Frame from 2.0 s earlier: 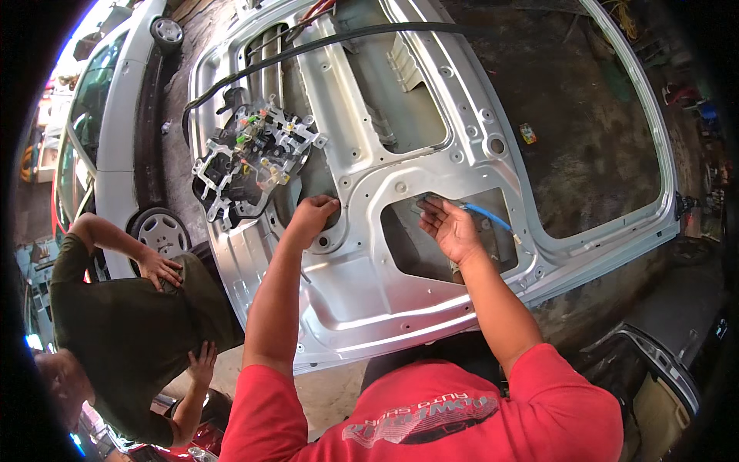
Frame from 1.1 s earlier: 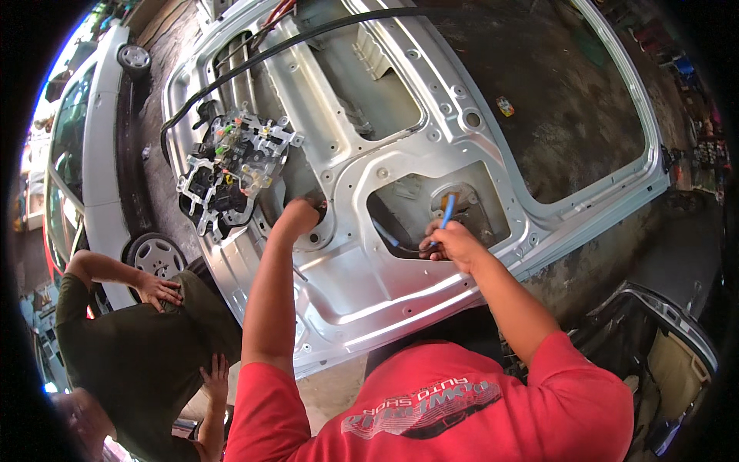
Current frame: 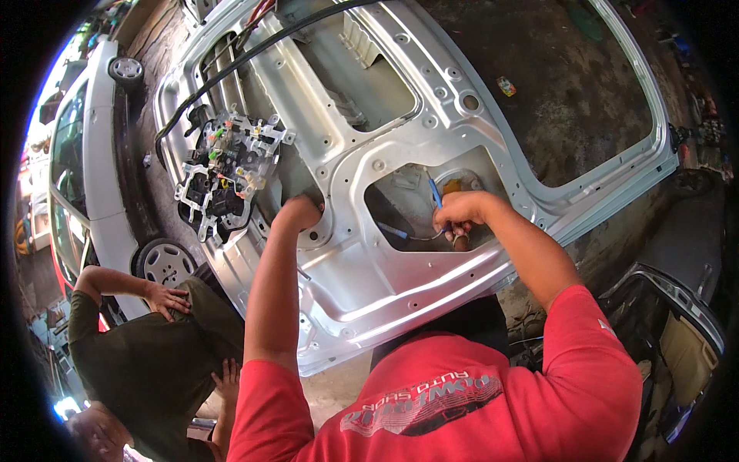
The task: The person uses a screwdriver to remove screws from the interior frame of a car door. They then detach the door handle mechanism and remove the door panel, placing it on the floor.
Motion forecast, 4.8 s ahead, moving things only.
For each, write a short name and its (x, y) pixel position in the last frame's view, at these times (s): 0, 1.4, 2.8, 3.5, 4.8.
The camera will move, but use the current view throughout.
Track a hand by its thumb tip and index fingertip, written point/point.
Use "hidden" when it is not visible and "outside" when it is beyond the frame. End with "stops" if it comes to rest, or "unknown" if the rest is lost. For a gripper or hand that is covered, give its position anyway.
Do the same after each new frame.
control cable with blue sleeves: (436, 198) (402, 189) (397, 188) (313, 193) hidden
left hand: (319, 209)/(308, 212) (307, 210)/(299, 224) (309, 211)/(305, 204) (308, 228)/(309, 209) (323, 196)/(330, 197)
right hand: (439, 228)/(441, 233) (401, 193)/(393, 196) (390, 213)/(383, 213) (410, 146)/(403, 135) (358, 88)/(369, 88)

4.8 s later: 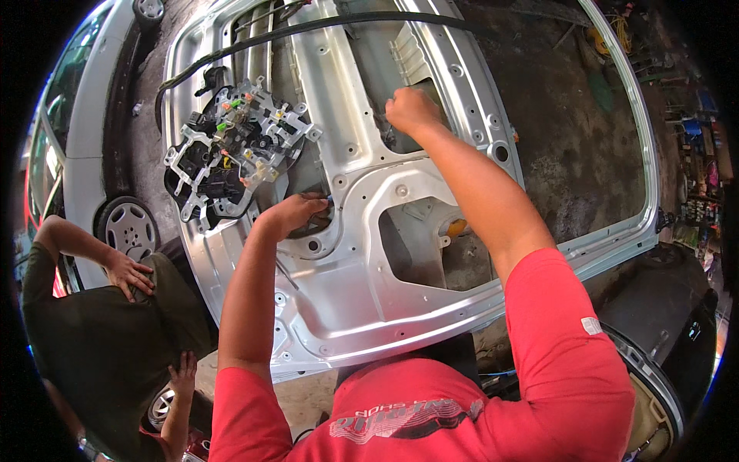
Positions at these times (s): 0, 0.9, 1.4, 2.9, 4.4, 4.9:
control cable with blue sleeves: hidden (426, 102) (433, 108) (398, 95) (491, 141) (491, 138)
left hand: (324, 204)/(328, 206) (320, 215)/(327, 217) (326, 217)/(331, 217) (332, 209)/(334, 208) (339, 201)/(353, 203) (341, 199)/(344, 209)
right hand: (389, 102)/(397, 105) (372, 91)/(372, 89) (382, 110)/(384, 108) (332, 123)/(342, 102) (482, 214)/(486, 196) (383, 198)/(366, 193)

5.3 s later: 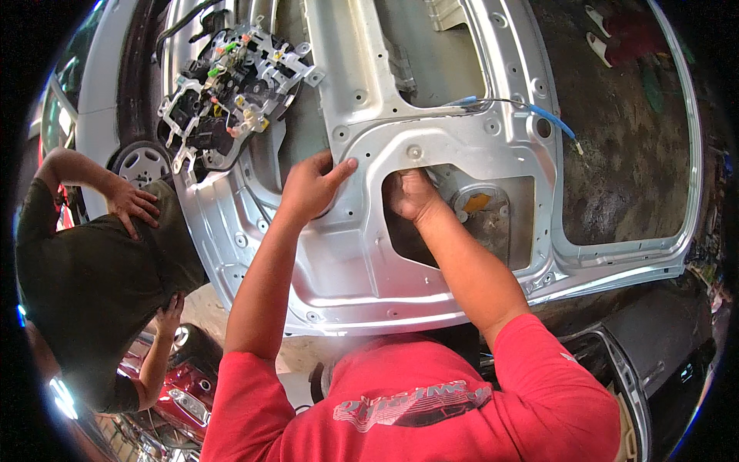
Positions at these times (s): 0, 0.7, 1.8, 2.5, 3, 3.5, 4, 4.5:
long metal screwdriver: (261, 210) (261, 210) (261, 210) (265, 226) (353, 392) (350, 355) (361, 333) (363, 329)
left hand: (353, 165)/(342, 161) (346, 149)/(328, 146) (268, 239)/(253, 227) (270, 237)/(265, 239) (339, 390)/(337, 384) (350, 336)/(353, 334) (357, 311)/(362, 308) (355, 309)/(361, 308)
right hand: (397, 145)/(370, 143) (388, 148)/(367, 144) (449, 247)/(444, 230) (434, 349)/(437, 330) (373, 401)/(372, 393) (350, 371)/(353, 365) (363, 353)/(366, 348) (368, 345)/(354, 345)

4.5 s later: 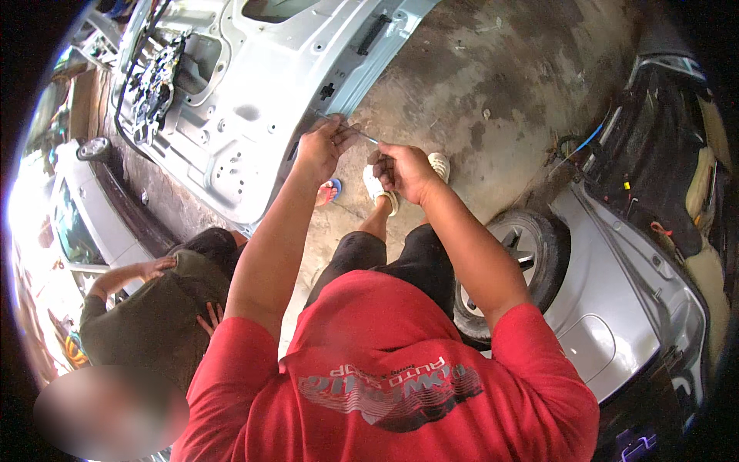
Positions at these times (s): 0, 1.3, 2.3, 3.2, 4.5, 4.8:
long metal screwdriver: (363, 135) (355, 134) (352, 137) (349, 130) (349, 140) (343, 131)
right hand: (380, 144)/(370, 160) (373, 142)/(367, 159) (378, 135)/(371, 152) (374, 145)/(380, 150) (368, 155)/(378, 147) (372, 147)/(382, 142)

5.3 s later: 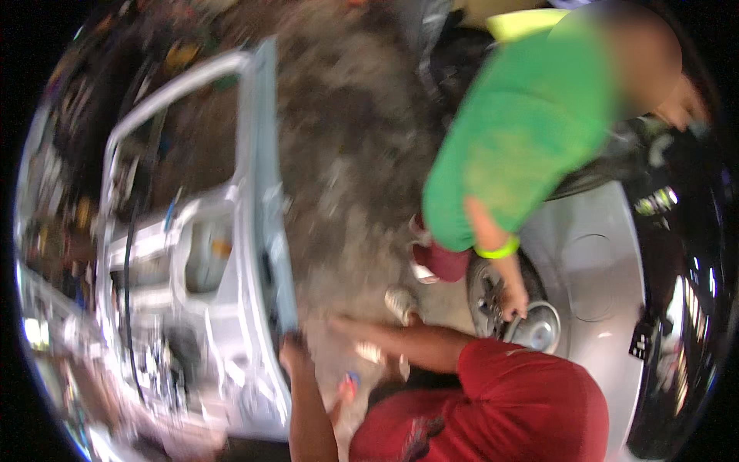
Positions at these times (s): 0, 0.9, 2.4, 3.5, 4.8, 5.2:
long metal screwdriver: (306, 334) (309, 330) (301, 301) (306, 300) stops
left hand: (286, 332)/(288, 328) (287, 334)/(291, 331) (277, 305)/(280, 301) (283, 301)/(287, 298) stops
right hand: (323, 327)/(327, 332) (330, 331)/(325, 317) (323, 298)/(318, 292) (318, 298)/(325, 303) (320, 288)/(327, 294) (323, 289)/(328, 299)

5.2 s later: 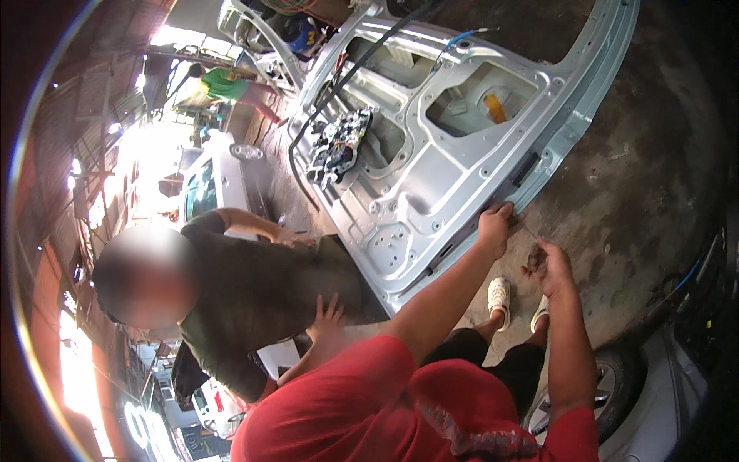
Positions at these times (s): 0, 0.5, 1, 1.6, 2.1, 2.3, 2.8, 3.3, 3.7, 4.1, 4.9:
right hand: (542, 238)/(535, 248) (538, 242)/(540, 244) (539, 249)/(546, 246) (534, 237)/(534, 251) (540, 261)/(540, 261) (539, 251)/(540, 248) (539, 241)/(537, 243) (537, 240)/(535, 242) (539, 244)/(544, 238) (533, 248)/(536, 242) (531, 249)/(541, 246)

